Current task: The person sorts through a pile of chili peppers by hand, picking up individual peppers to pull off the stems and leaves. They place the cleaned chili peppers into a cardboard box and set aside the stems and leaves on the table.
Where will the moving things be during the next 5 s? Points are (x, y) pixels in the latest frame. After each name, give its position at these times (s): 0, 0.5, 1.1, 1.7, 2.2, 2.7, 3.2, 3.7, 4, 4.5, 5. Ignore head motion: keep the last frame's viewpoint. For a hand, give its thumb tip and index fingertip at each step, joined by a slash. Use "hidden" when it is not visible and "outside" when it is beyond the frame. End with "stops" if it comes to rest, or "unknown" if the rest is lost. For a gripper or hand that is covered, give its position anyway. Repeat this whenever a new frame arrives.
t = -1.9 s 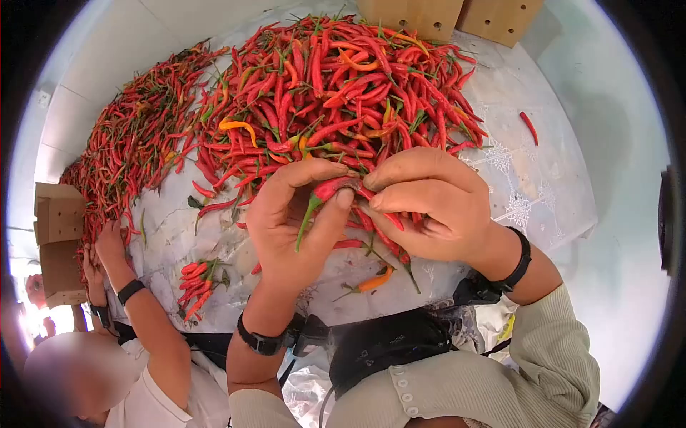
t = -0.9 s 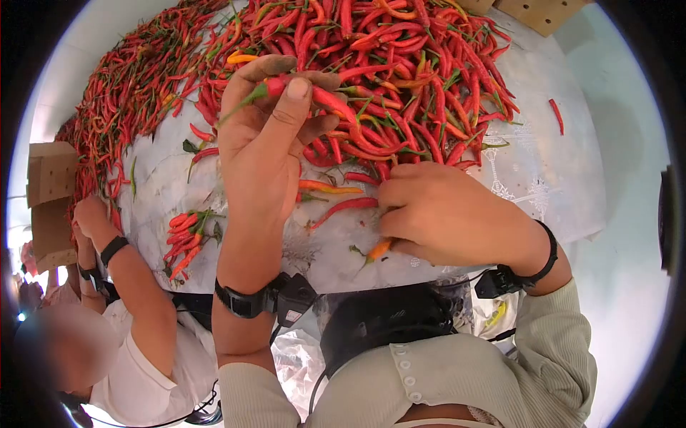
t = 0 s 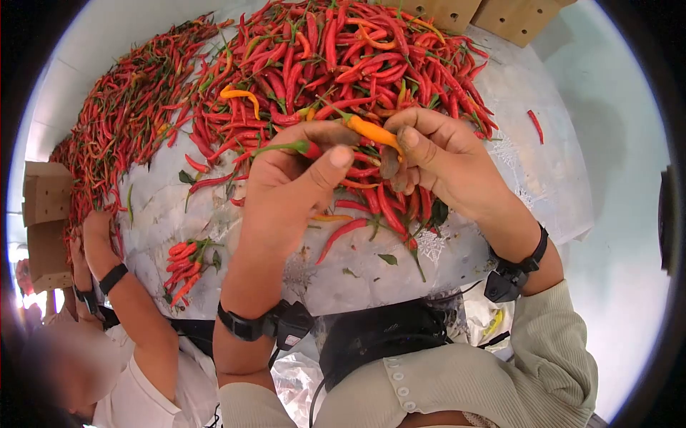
bunch of red chili peppers with green stems: (313, 152) (306, 147) (293, 152) (302, 149) (316, 148) (301, 146) (353, 182) (326, 146) (327, 147) (310, 149) (301, 144)
small orange chili pepper: (373, 132) (448, 54) (509, 70) (501, 82) stops
long red chili pepper: hidden hidden hidden (443, 62) (387, 127) (377, 127) (386, 178) (331, 140) (330, 143) (312, 146) (302, 141)
red chili pepper with yellow streak: hidden hidden hidden hidden hidden hidden hidden hidden hidden (392, 114) (346, 145)
left hand: (341, 150)/(343, 134) (301, 125)/(317, 125) (285, 122)/(307, 131) (294, 121)/(321, 124) (338, 137)/(340, 129) (329, 150)/(322, 127) (372, 186)/(378, 172) (330, 155)/(338, 130) (336, 146)/(341, 123) (323, 141)/(324, 136) (321, 140)/(318, 129)
right hand: (403, 129)/(381, 131) (470, 72)/(458, 71) (516, 76)/(521, 75) (459, 81)/(469, 80) (414, 119)/(402, 121) (424, 122)/(412, 101) (410, 171)/(394, 135) (411, 161)/(424, 147) (420, 171)/(424, 154) (437, 123)/(445, 103) (395, 171)/(402, 166)

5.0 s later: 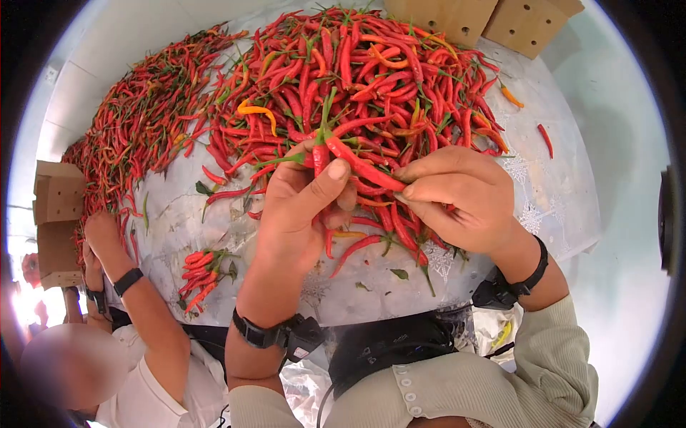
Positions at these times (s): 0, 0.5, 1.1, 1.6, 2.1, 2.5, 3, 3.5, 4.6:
bunch of red chili peppers with green stems: (319, 167) (325, 170) (333, 179) (319, 166) (327, 170) (302, 173) (287, 172) (290, 173) (337, 178)
red chili pepper with yellow streak: (362, 168) (366, 169) (371, 175) (500, 54) (372, 147) (306, 176) (277, 156) (279, 153) (335, 170)
curved red chili pepper: hidden hidden hidden hidden hidden hidden (376, 184) (397, 164) (372, 169)
left hand: (339, 164)/(336, 152) (354, 166)/(348, 150) (357, 176)/(352, 150) (325, 159)/(320, 140) (356, 173)/(343, 150) (285, 138)/(309, 136) (288, 146)/(294, 145) (295, 148)/(300, 147) (356, 170)/(363, 154)
right hand: (408, 192)/(415, 189) (418, 202)/(416, 196) (402, 204)/(407, 174) (519, 81)/(520, 73) (401, 165)/(401, 151) (402, 181)/(406, 166) (392, 204)/(397, 178) (424, 143)/(421, 134) (409, 216)/(412, 209)

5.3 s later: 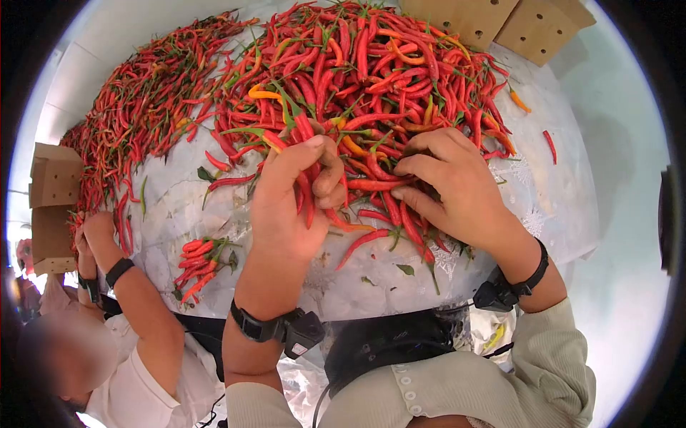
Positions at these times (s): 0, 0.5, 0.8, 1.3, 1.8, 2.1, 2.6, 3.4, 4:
bunch of red chili peppers with green stems: (300, 158) (330, 160) (346, 167) (328, 156) (312, 157) (324, 160) (361, 170) (302, 154) (361, 191)
red chili pepper with yellow streak: (279, 146) (316, 158) (331, 163) (315, 150) (300, 147) (310, 152) (348, 167) (283, 151) hidden
slender red chili pepper: (375, 185) (409, 158) (389, 158) hidden hidden hidden hidden hidden hidden
orange-red chili pepper: hidden hidden hidden (388, 213) (386, 176) (404, 159) (392, 183) (316, 136) (383, 179)
red chili pepper: hidden hidden hidden hidden hidden hidden hidden (400, 178) (381, 203)
left hand: (308, 140)/(317, 132) (365, 151)/(360, 147) (385, 163)/(379, 151) (356, 145)/(352, 135) (338, 138)/(332, 132) (356, 154)/(349, 140) (385, 164)/(379, 153) (326, 135)/(327, 137) (367, 149)/(383, 173)
right hand: (408, 194)/(413, 172) (421, 167)/(429, 146) (418, 181)/(419, 164) (422, 166)/(430, 147) (406, 192)/(415, 179) (412, 170)/(406, 169) (403, 190)/(399, 182) (413, 195)/(421, 173) (421, 202)/(415, 187)

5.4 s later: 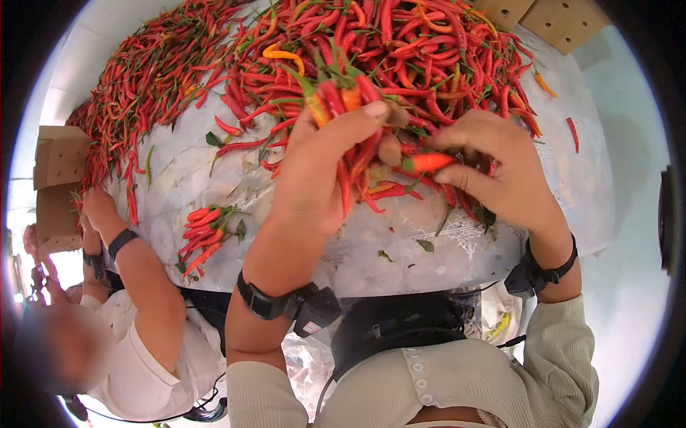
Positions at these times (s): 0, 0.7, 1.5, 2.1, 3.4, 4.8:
bunch of red chili peppers with green stems: (345, 123) (387, 135) (323, 129) (331, 129) (314, 138) (335, 140)
red chili pepper with yellow streak: (317, 110) (362, 125) hidden hidden hidden hidden
orange-red chili pepper: (352, 101) (394, 117) hidden hidden hidden hidden
long bright red chili pepper: (431, 163) (425, 145) (328, 141) (348, 142) (321, 160) hidden
dark red chili pepper: hidden hidden (383, 203) (449, 105) hidden hidden
small stemless red chili pepper: hidden hidden hidden hidden (397, 188) (569, 122)
left hand: (376, 103)/(377, 93) (418, 118)/(410, 108) (316, 91)/(331, 72) (327, 89)/(346, 78) (296, 93)/(323, 75) (311, 97)/(355, 89)
right hand: (448, 175)/(443, 149) (435, 144)/(430, 126) (418, 208)/(411, 186) (456, 123)/(439, 107) (416, 191)/(414, 175) (571, 125)/(578, 127)

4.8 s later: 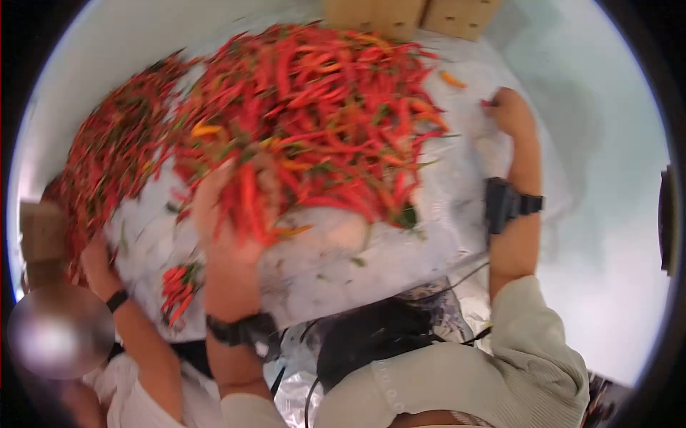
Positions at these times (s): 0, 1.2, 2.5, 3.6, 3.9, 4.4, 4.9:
bunch of red chili peppers with green stems: (244, 195) (271, 196) (254, 194) (163, 361) (167, 344) (152, 311) (153, 318)
small bunch of red and orange chili peppers: (178, 291) (178, 291) (178, 291) (184, 298) (205, 276) (205, 273) (192, 277)
small stemless red chili pepper: (488, 104) (446, 112) hidden hidden hidden hidden hidden
left hand: (220, 167)/(251, 151) (243, 159)/(281, 137) (264, 165)/(270, 164) (146, 346)/(141, 339) (154, 325)/(152, 320) (142, 289)/(138, 282) (141, 303)/(132, 289)
right hand: (489, 106)/(497, 105) (309, 191)/(302, 171) (449, 117)/(454, 103) (196, 301)/(178, 291) (184, 277)/(168, 256) (207, 254)/(177, 234) (196, 264)/(176, 260)

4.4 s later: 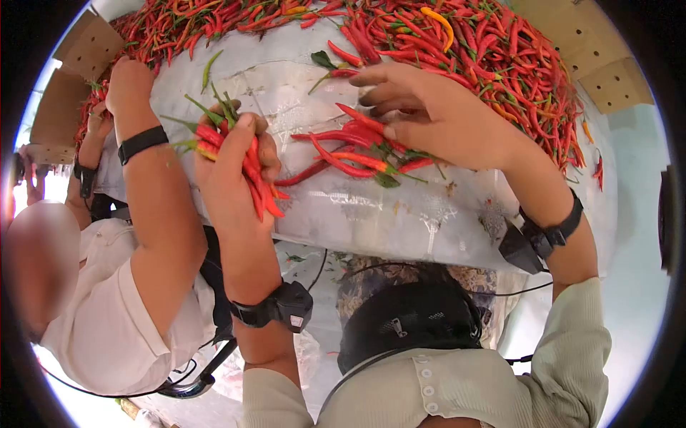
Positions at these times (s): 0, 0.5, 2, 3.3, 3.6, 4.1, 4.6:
bunch of red chili peppers with green stems: (238, 160) (231, 169) (234, 165) (317, 131) (295, 119) (290, 123) (616, 165)
small bunch of red and orange chili peppers: (359, 150) (341, 144) (342, 140) hidden hidden (601, 179) (595, 180)
left hand: (247, 118)/(241, 109) (229, 139)/(218, 115) (199, 135)/(227, 113) (325, 137)/(300, 96) (313, 123)/(283, 92) (291, 135)/(286, 45) (593, 183)/(579, 132)
right hand: (398, 128)/(364, 81) (365, 130)/(346, 108) (365, 168)/(348, 110) (625, 181)/(625, 178) (606, 166)/(610, 174) (601, 173)/(601, 167) (594, 182)/(595, 176)

